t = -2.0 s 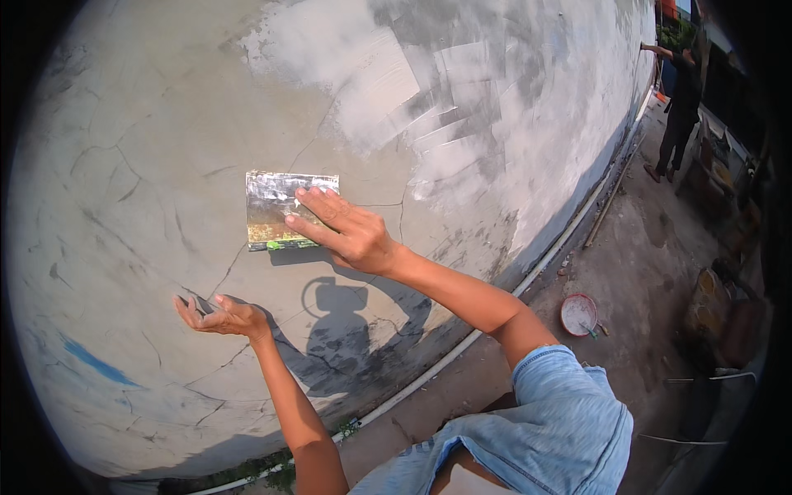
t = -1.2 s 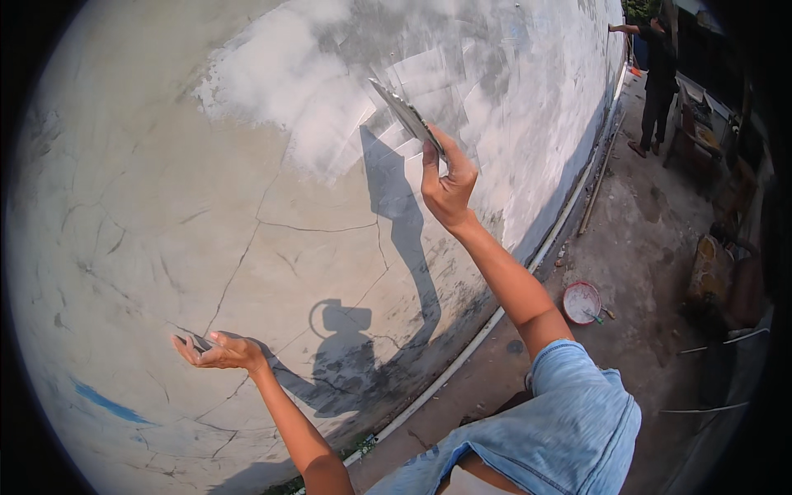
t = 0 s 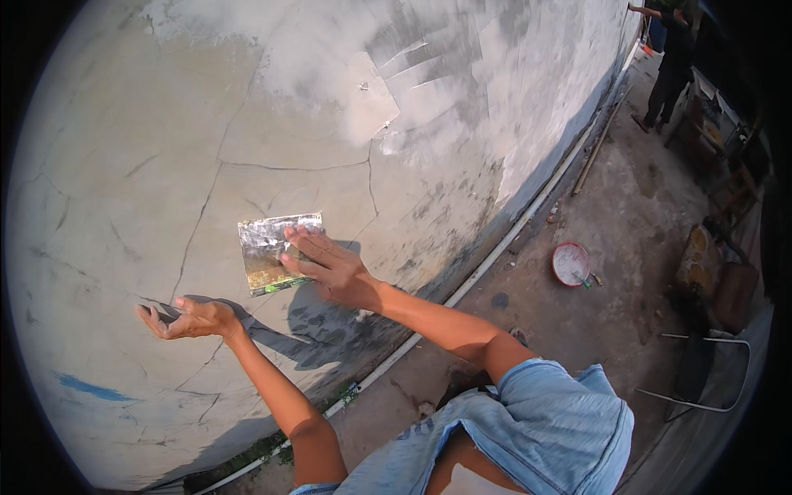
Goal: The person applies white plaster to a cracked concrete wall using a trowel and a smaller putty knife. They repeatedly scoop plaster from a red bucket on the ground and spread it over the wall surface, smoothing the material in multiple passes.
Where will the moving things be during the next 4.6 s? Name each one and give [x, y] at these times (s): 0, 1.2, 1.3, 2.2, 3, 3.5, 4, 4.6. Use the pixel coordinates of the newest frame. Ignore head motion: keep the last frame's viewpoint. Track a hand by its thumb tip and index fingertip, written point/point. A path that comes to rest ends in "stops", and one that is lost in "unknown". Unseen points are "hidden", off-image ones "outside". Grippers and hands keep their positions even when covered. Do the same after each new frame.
rectangular metal plaster trowel: [282, 252] [438, 189] [410, 180] [412, 177] [326, 200] [316, 162] [329, 148] [400, 108]
left hand: [176, 299]/[147, 310] [177, 347]/[157, 346] [174, 351]/[155, 353] [180, 352]/[161, 351] [192, 351]/[166, 358] [196, 344]/[170, 354] [182, 346]/[166, 347] [183, 349]/[166, 351]
right hand: [314, 263]/[288, 249] [426, 209]/[441, 173] [404, 207]/[418, 165] [417, 209]/[412, 177] [354, 227]/[333, 189] [341, 191]/[318, 154] [339, 185]/[326, 139] [399, 141]/[397, 112]

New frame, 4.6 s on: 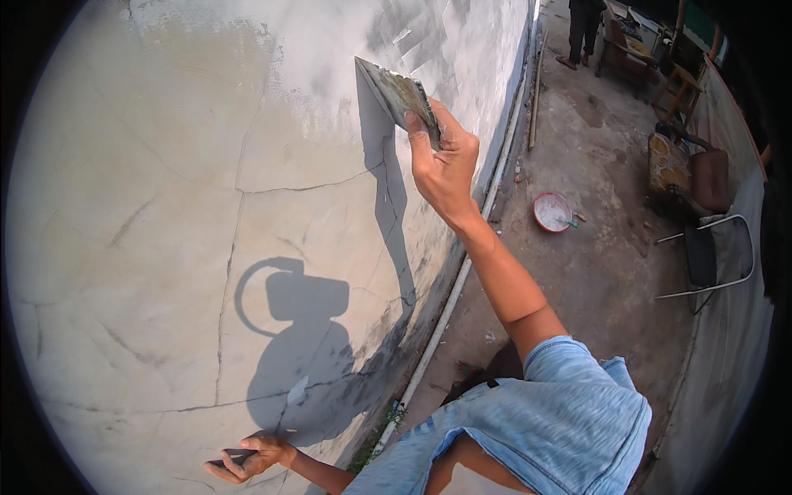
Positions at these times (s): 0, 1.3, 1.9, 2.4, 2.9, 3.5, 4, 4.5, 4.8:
rectangular metal plaster trowel: [400, 99] [463, 62] [391, 168] [442, 149] [357, 275] [408, 221] [401, 198] [395, 251] [421, 188]
left hand: [236, 445]/[218, 455] [209, 455]/[208, 442] [231, 433]/[215, 433] [228, 432]/[210, 435] [228, 445]/[213, 454] [230, 450]/[211, 461] [230, 450]/[211, 459] [225, 448]/[208, 458] [221, 446]/[208, 455]
right hand: [407, 133]/[398, 104] [461, 84]/[459, 69] [391, 212]/[393, 166] [440, 193]/[435, 156] [393, 282]/[378, 256] [413, 221]/[411, 210] [405, 233]/[413, 192] [417, 265]/[408, 233] [423, 220]/[424, 186]

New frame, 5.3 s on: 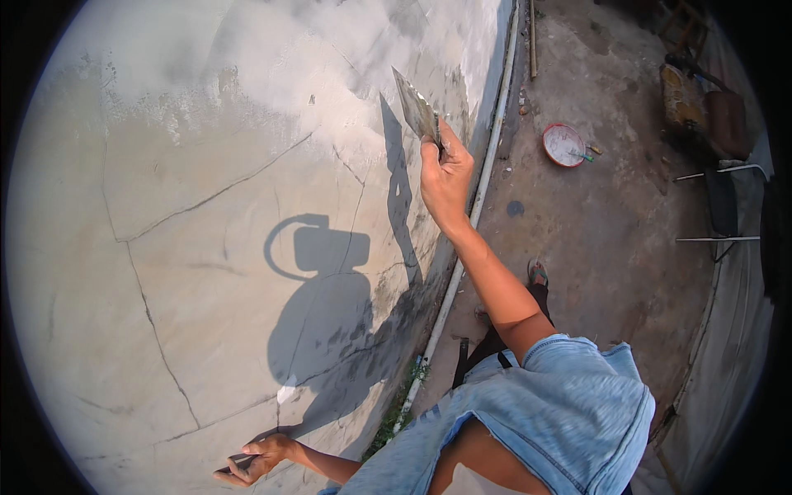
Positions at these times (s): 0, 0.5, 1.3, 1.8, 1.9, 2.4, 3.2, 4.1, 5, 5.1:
rectangular metal plaster trowel: [418, 111] [413, 142] [517, 211] [576, 195] [577, 189] [564, 218] [586, 235] stops
putty knife with blue-green handle: [583, 155] [583, 155] [583, 155] [583, 155] [583, 155] [583, 155] [577, 157] [576, 159] [566, 163] [565, 163]
left hand: [235, 448]/[225, 457] [238, 451]/[221, 459] [467, 291]/[442, 287] [585, 204]/[590, 212] [582, 200]/[586, 206] [571, 221]/[575, 228] [594, 232]/[599, 244] [591, 229]/[597, 238] stops
right hand: [415, 165]/[407, 123] [405, 201]/[393, 160] [530, 215]/[519, 210] [583, 198]/[582, 203] [586, 190]/[583, 198] [592, 167]/[596, 164] [581, 162]/[583, 163] [583, 165]/[580, 160] [572, 169]/[570, 164] [572, 168]/[571, 164]

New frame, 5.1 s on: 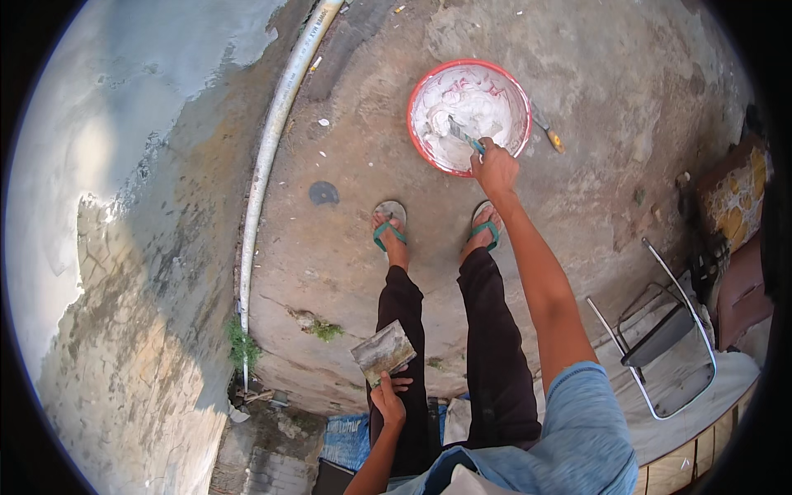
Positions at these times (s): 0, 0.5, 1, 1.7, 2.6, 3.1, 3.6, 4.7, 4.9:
rectangular metal plaster trowel: [384, 351] [386, 353] [389, 355] [408, 352] [338, 401] [313, 414] [304, 426] [289, 428] [286, 429]
putty knife with blue-green handle: [467, 137] [462, 132] [450, 137] [639, 196] [166, 493] [141, 471] [116, 460] [120, 455] [137, 460]
left hand: [382, 372]/[401, 369] [385, 373]/[403, 368] [390, 375]/[408, 369] [403, 365]/[418, 363] [330, 409]/[334, 404] [311, 418]/[316, 414] [277, 407]/[281, 401] [259, 405]/[259, 397] [260, 411]/[258, 404]
right hand: [475, 155]/[479, 142] [464, 143]/[473, 139] [461, 144]/[462, 152] [659, 226]/[645, 216] outside [166, 489]/[154, 480] [136, 471]/[126, 472] [141, 465]/[128, 461] [157, 472]/[142, 462]

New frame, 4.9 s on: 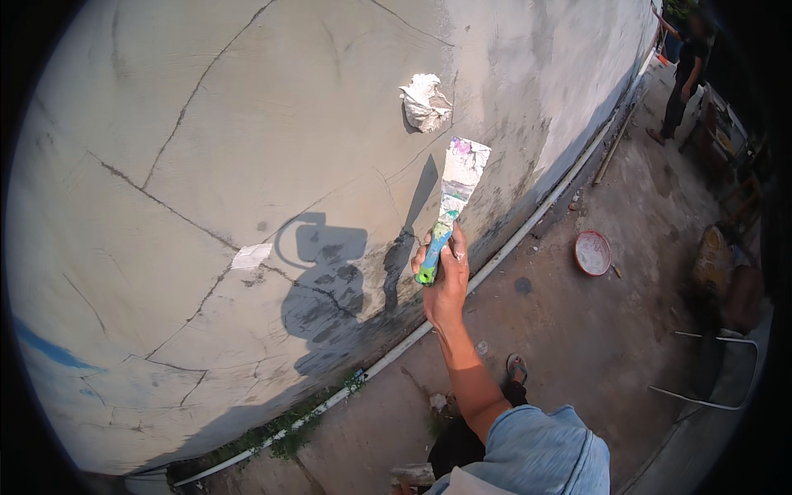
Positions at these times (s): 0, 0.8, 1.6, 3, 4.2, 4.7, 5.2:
rectangular metal plaster trowel: [412, 475] [474, 287] [554, 255] [569, 266] [499, 180] [439, 143] [420, 147]
putty knife with blue-green handle: [450, 208] [520, 267] [599, 238] [596, 281] [602, 275] stops
left hand: [396, 436]/[392, 431] [452, 270]/[456, 258] [538, 240]/[544, 238] [564, 266]/[561, 267] [284, 335]/[269, 325] [202, 286]/[174, 282] [203, 288]/[174, 283]
right hand: [447, 244]/[444, 219] [542, 270]/[525, 275] [618, 259]/[611, 245] [600, 288]/[599, 290] [517, 205]/[510, 178] [468, 176]/[454, 140] [436, 176]/[434, 151]

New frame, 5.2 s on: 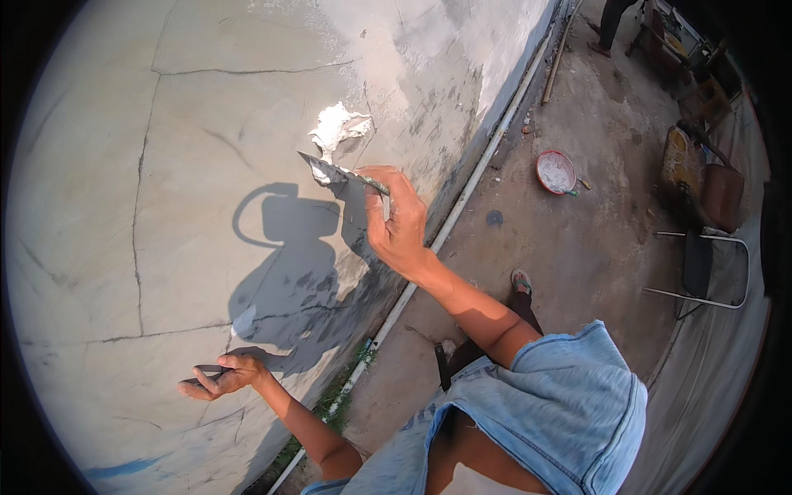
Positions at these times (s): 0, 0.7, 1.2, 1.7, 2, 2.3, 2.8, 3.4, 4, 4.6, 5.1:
rectangular metal plaster trowel: [344, 174] [520, 241] [562, 159] [506, 156] [480, 140] [467, 148] [485, 136] [495, 127] [468, 159] stops
left hand: [215, 359]/[191, 367] [475, 364]/[467, 350] [563, 322]/[554, 325] [512, 306]/[510, 305] [456, 259]/[448, 253] [461, 256]/[454, 246] [465, 262]/[457, 254] [460, 264]/[449, 258] [463, 258]/[456, 250] [462, 256]/[453, 250] [457, 264]/[447, 259]
right hand: [368, 195]/[358, 175] [533, 241]/[517, 235] [573, 156]/[562, 154] [512, 157]/[508, 154] [479, 146]/[481, 138] [463, 159]/[466, 146] [491, 138]/[487, 129] [492, 133]/[495, 126] [476, 168]/[473, 157] [476, 164]/[477, 152] [468, 165]/[469, 153]

